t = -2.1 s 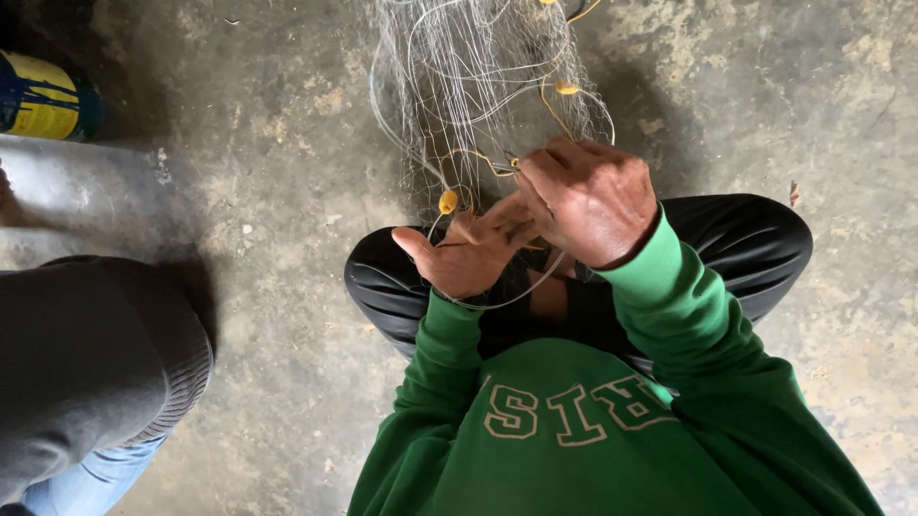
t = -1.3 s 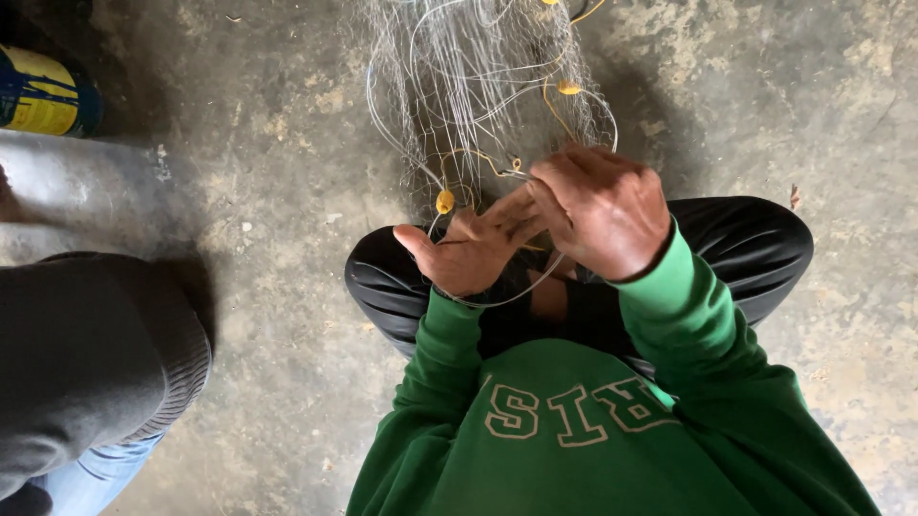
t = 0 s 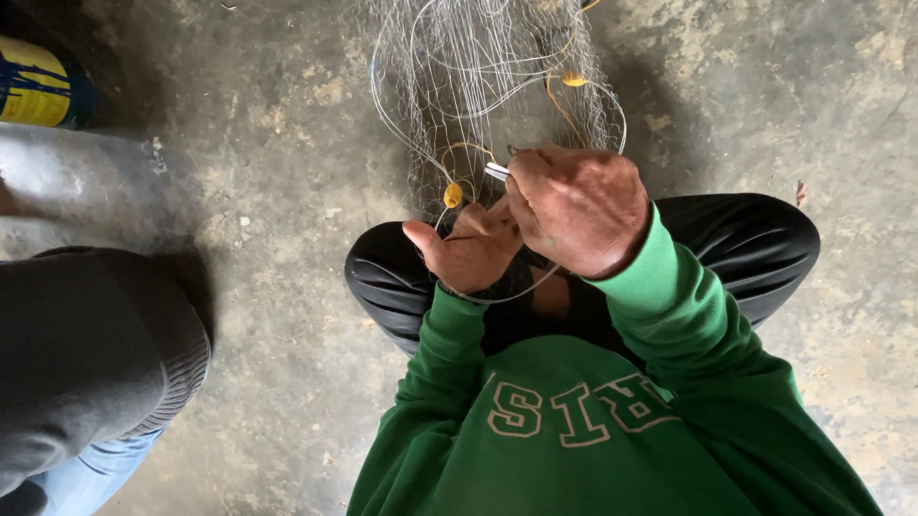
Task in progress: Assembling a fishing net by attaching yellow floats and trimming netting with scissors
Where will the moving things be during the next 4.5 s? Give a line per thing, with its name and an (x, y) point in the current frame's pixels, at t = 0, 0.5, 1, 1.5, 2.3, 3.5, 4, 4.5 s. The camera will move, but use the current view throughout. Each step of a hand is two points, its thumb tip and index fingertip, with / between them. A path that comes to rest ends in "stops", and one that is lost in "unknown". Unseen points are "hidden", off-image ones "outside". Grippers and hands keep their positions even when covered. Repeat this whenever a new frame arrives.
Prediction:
fishing net with yellow floats: (485, 89) (488, 86) (485, 87) (482, 89) (483, 89) (504, 98) (556, 74) (528, 63)
red-handled scissors: (502, 173) (508, 177) (509, 178) (512, 181) (500, 172) hidden (594, 245) hidden
left hand: (408, 229)/(494, 240) (405, 228)/(493, 238) (403, 228)/(489, 236) (398, 227)/(486, 231) (405, 227)/(492, 233) (420, 211)/(501, 227) (430, 194)/(522, 202) (364, 191)/(425, 203)
right hand: (511, 182)/(534, 192) (518, 185)/(539, 190) (520, 183)/(543, 195) (522, 183)/(550, 206) (507, 176)/(535, 197) (577, 244)/(532, 211) (683, 210)/(669, 210) (663, 253)/(656, 248)

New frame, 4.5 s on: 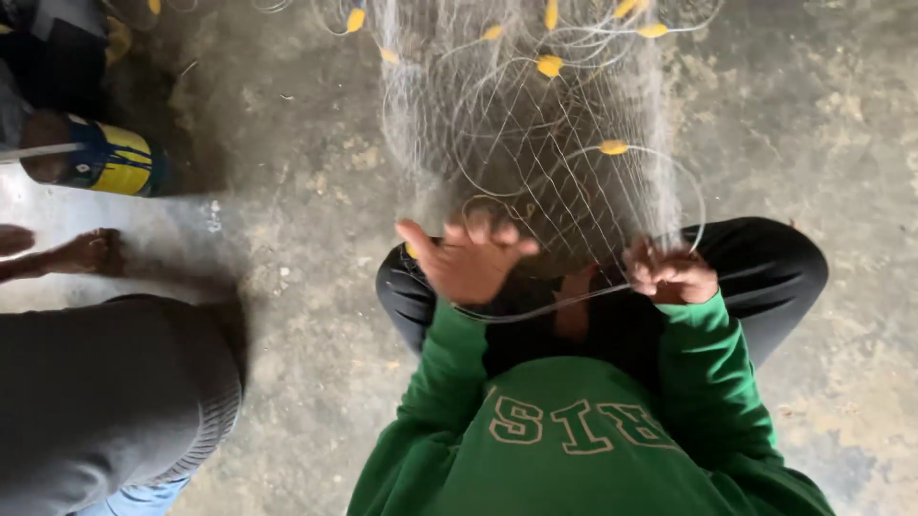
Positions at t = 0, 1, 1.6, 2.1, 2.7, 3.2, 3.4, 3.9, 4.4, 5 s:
fishing net with yellow floats: (531, 122) (525, 101) (523, 111) (517, 113) (516, 117) (502, 138) (503, 143) (499, 139) (495, 143) (488, 156)
left hand: (404, 224)/(455, 223) (452, 232)/(503, 241) (503, 219)/(490, 198) (493, 214)/(483, 190) (518, 213)/(489, 194) (513, 223)/(477, 218) (509, 226)/(478, 220) (499, 229)/(471, 219) (475, 228)/(450, 214) (462, 234)/(443, 220)
right hand: (662, 273)/(655, 269) (628, 229)/(623, 205) (628, 220)/(627, 230) (626, 228)/(624, 232) (617, 229)/(613, 237) (579, 241)/(565, 223) (556, 247)/(565, 258) (545, 248)/(557, 254) (564, 248)/(575, 255) (585, 208)/(589, 200)

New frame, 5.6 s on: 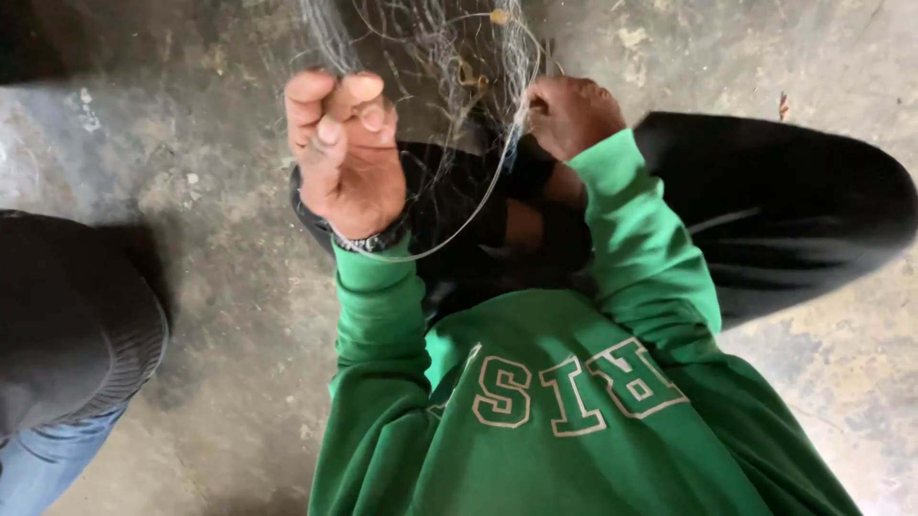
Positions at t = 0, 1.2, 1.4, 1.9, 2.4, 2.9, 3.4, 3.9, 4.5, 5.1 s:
fishing net with yellow floats: (423, 50) outside outside outside outside outside outside outside outside outside
yellow netting needle: hidden hidden (577, 130) (516, 38) (482, 32) (462, 19) outside outside outside (486, 56)
left hand: (334, 135)/(323, 85) (370, 130)/(366, 86) (384, 101)/(377, 61) (413, 100)/(401, 55) (449, 95)/(414, 52) (443, 72)/(405, 55) (435, 67)/(399, 53) (433, 65)/(399, 49) (433, 71)/(397, 55) (435, 83)/(389, 64)
right hand: (538, 112)/(541, 117) (543, 127)/(571, 107) (595, 108)/(609, 85) (539, 96)/(518, 33) (513, 81)/(484, 30) (493, 66)/(466, 0) (545, 4)/(529, 10) (517, 15)/(508, 19) outside (434, 53)/(431, 61)

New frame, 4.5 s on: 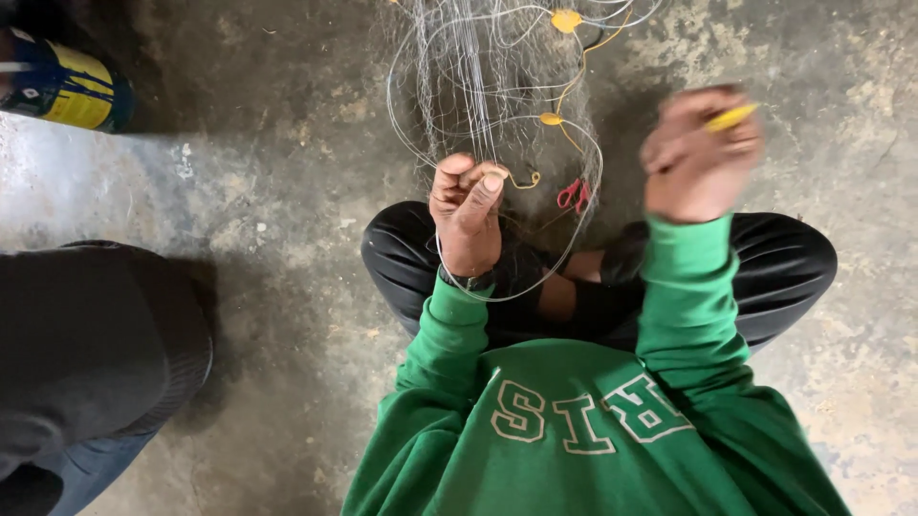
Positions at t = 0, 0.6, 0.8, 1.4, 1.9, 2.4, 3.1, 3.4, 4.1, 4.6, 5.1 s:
yellow netting needle: (730, 118) (546, 187) (548, 186) (553, 196) (554, 186) (553, 186) (578, 189) (586, 193) (603, 189) (535, 159) (511, 172)
right hand: (684, 105)/(676, 128) (504, 179)/(501, 184) (507, 178)/(505, 184) (512, 174)/(510, 183) (517, 169)/(514, 181) (519, 175)/(516, 186) (537, 182)/(546, 196) (539, 186)/(548, 198) (551, 184)/(558, 190) (542, 160)/(522, 150) (510, 171)/(520, 170)

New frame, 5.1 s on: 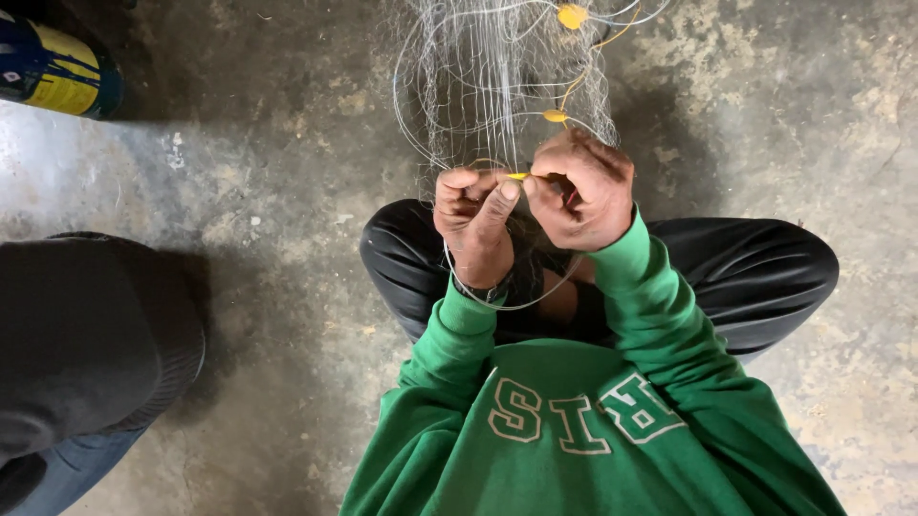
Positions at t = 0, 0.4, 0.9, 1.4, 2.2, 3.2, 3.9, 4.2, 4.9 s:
yellow netting needle: (524, 176) (533, 180) (545, 172) (531, 202) (592, 266) (515, 187) (542, 177) (533, 160) (585, 179)
left hand: (514, 187)/(476, 180) (512, 178)/(480, 172) (500, 175)/(470, 165) (505, 176)/(474, 167) (504, 174)/(472, 167) (527, 195)/(495, 180) (502, 179)/(482, 160) (507, 186)/(488, 165) (513, 179)/(484, 170)
right hand: (523, 175)/(533, 174) (543, 179)/(530, 173) (556, 162)/(548, 167) (537, 197)/(529, 192) (591, 273)/(568, 271) (527, 185)/(505, 174) (561, 168)/(548, 168) (544, 157)/(540, 159) (598, 190)/(576, 183)

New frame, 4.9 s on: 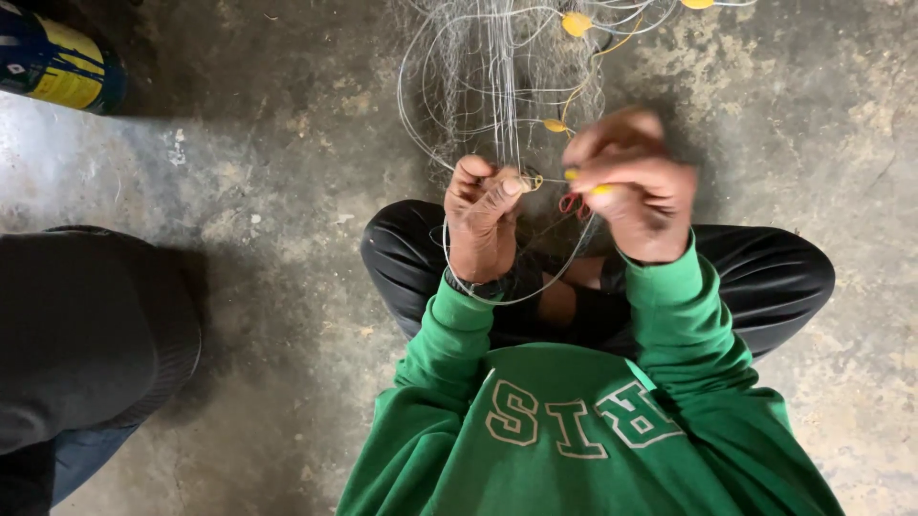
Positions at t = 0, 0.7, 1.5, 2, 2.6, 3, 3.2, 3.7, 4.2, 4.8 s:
fishing net with yellow floats: (509, 89) (520, 92) (512, 94) (516, 90) (519, 89) (519, 87) (518, 91) (516, 95) (510, 107) (507, 112)
yellow netting needle: (590, 182) (579, 231) (530, 216) (527, 216) (709, 265) (624, 233) (566, 268) (559, 278) stops
left hand: (517, 182)/(488, 172) (524, 185)/(490, 167) (522, 234)/(504, 176) (509, 201)/(521, 199) (513, 188)/(513, 176) (448, 187)/(500, 153) (428, 192)/(483, 155) (388, 215)/(441, 169) (389, 210)/(469, 200) (386, 216)/(463, 195)
right hand: (602, 193)/(581, 185) (554, 244)/(557, 225) (542, 205)/(533, 211) (528, 216)/(524, 203) (733, 274)/(721, 268) (627, 239)/(619, 234) (561, 269)/(556, 267) (560, 283)/(560, 279) (556, 281)/(559, 274) (555, 276)/(560, 271)

